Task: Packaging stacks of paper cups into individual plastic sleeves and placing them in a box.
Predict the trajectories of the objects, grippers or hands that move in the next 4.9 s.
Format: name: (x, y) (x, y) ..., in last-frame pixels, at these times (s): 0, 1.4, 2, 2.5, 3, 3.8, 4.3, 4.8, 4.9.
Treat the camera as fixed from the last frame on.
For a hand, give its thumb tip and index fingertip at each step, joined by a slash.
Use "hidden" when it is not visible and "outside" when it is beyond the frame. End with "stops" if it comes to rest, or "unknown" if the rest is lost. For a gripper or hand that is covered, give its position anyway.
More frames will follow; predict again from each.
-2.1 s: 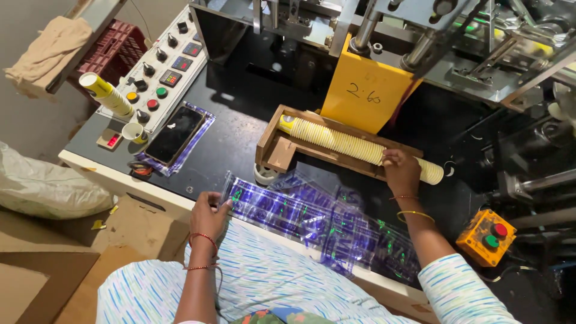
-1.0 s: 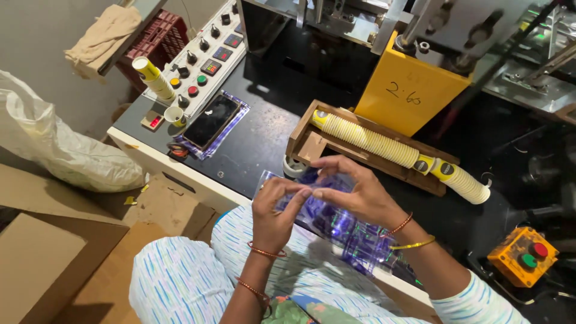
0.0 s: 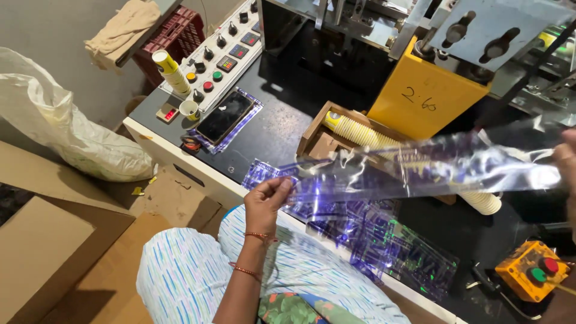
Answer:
long stack of yellow paper cups: (371, 139) (371, 139) (378, 143) (365, 154) (313, 227) (320, 226) (319, 222) (290, 241) (309, 237)
clear plastic sleeve with purple print: (423, 169) (326, 208) (288, 201) (283, 208) (281, 217) (259, 142) (286, 217) (267, 237) (277, 230)
left hand: (285, 182)/(286, 178) (313, 199)/(311, 198) (220, 185)/(229, 184) (229, 188)/(234, 186) (257, 182)/(257, 182) (288, 196)/(293, 183) unknown
right hand: (558, 154)/(564, 144) (326, 231)/(331, 228) (413, 170)/(423, 168) (399, 142)/(369, 141) (305, 170)/(286, 159) (306, 188)/(296, 178) (364, 288)/(354, 284) (337, 321)/(313, 282) (324, 290)/(314, 249)

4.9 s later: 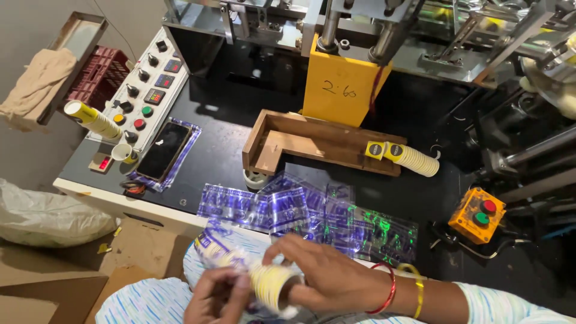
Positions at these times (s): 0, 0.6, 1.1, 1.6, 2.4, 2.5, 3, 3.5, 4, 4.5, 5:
long stack of yellow paper cups: (245, 270) (252, 282) (254, 243) (277, 248) (285, 259) (281, 277) (241, 261) (312, 128) (221, 281) outside outside
clear plastic sleeve with purple print: (234, 261) (253, 282) (253, 244) (277, 248) (278, 255) (272, 269) (254, 249) (314, 130) (241, 257) (263, 301) (236, 323)
left hand: (242, 281)/(234, 275) outside/(249, 307) (220, 256)/(221, 257) (227, 252)/(245, 260) (265, 257)/(246, 241) (272, 255)/(247, 234) (275, 244)/(244, 223) (233, 244)/(229, 230) (240, 250)/(226, 233) (221, 258)/(203, 243) (235, 312)/(218, 313)
right hand: (284, 312)/(268, 272) (257, 263)/(275, 267) (327, 263)/(330, 253) outside (387, 171)/(360, 140) (297, 282)/(257, 241) (296, 237)/(276, 226) (265, 237)/(264, 234) (240, 247)/(244, 247) (237, 253)/(219, 231) unknown

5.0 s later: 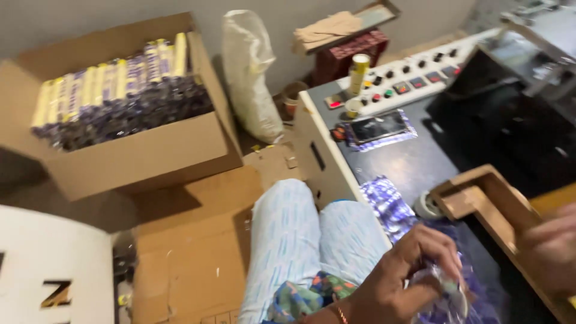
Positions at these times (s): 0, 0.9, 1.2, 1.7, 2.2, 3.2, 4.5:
long stack of yellow paper cups: (447, 302) (407, 292) (397, 290) (418, 281) (72, 30) hidden hidden
clear plastic sleeve with purple print: (445, 300) (408, 290) (398, 288) (421, 275) (69, 34) hidden hidden
short stack of yellow paper cups: hidden hidden hidden hidden hidden outside (494, 198)
left hand: (442, 292)/(446, 281) (420, 298)/(422, 292) (395, 278)/(389, 259) (400, 297)/(408, 274) (99, 77)/(51, 48) (378, 199)/(373, 188) (359, 203)/(358, 194)

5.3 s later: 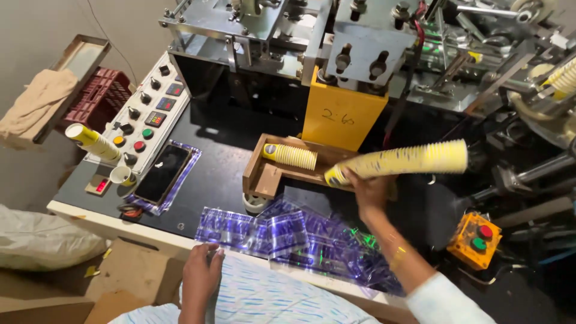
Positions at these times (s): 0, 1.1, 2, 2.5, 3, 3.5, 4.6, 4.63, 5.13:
long stack of yellow paper cups: (400, 162) (352, 172) (328, 173) stops
clear plastic sleeve with purple print: (328, 243) (328, 243) (326, 257) (337, 243) (335, 238) (288, 266) (277, 257) (282, 253) (276, 248)
short stack of yellow paper cups: hidden (393, 180) (386, 208) stops
left hand: (221, 253)/(214, 248) (226, 252)/(220, 250) (277, 260)/(268, 240) (279, 274)/(278, 267) (250, 260)/(251, 265) (294, 273)/(279, 283) (238, 257)/(240, 254) (234, 257)/(236, 256) (221, 259)/(225, 261)
right hand: (346, 172)/(363, 162) (367, 188)/(374, 172) (371, 264)/(361, 258) (391, 215)/(377, 204) (409, 200)/(405, 188) (298, 267)/(300, 255) (294, 301)/(296, 297) (298, 284)/(299, 280) (360, 186)/(367, 183)

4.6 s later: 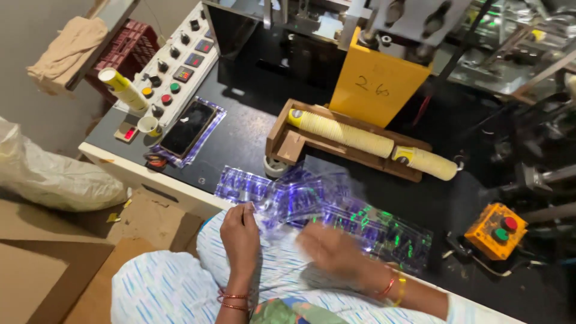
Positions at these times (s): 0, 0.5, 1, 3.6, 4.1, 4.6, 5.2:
short stack of yellow paper cups: (315, 124) (312, 124) (294, 125) hidden hidden hidden hidden
long stack of yellow paper cups: (353, 137) (347, 141) (311, 141) hidden hidden outside (189, 296)
clear plastic sleeve with purple print: (297, 205) (292, 200) (274, 206) hidden hidden outside (174, 300)
left hand: (250, 205)/(252, 205) (238, 206)/(241, 208) (235, 206)/(238, 206) unknown
right hand: (310, 236)/(311, 233) (381, 152)/(388, 150) (298, 108)/(282, 111) unknown

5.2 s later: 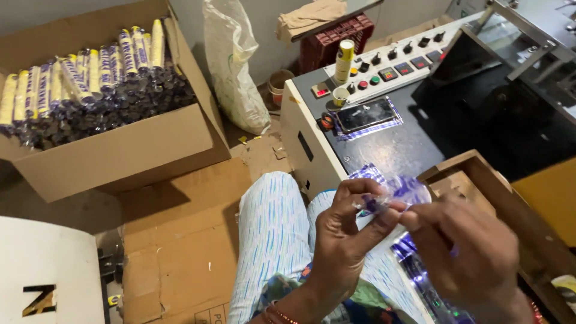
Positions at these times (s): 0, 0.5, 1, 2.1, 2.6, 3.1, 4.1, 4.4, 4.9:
long stack of yellow paper cups: (400, 212) (383, 262) (371, 262) (399, 257) (206, 115) (99, 49) hidden hidden hidden
clear plastic sleeve with purple print: (398, 205) (383, 255) (371, 255) (399, 257) (206, 115) (99, 49) hidden hidden hidden
left hand: (391, 218)/(392, 206) (372, 222)/(370, 216) (372, 228)/(362, 211) (369, 296)/(373, 263) (144, 185)/(167, 177) (195, 105)/(210, 97) (370, 205)/(368, 198) (359, 201)/(357, 195) (347, 200)/(347, 195)
right hand: (405, 223)/(406, 218) (436, 218)/(423, 216) (387, 235)/(390, 216) (427, 232)/(429, 227) unknown

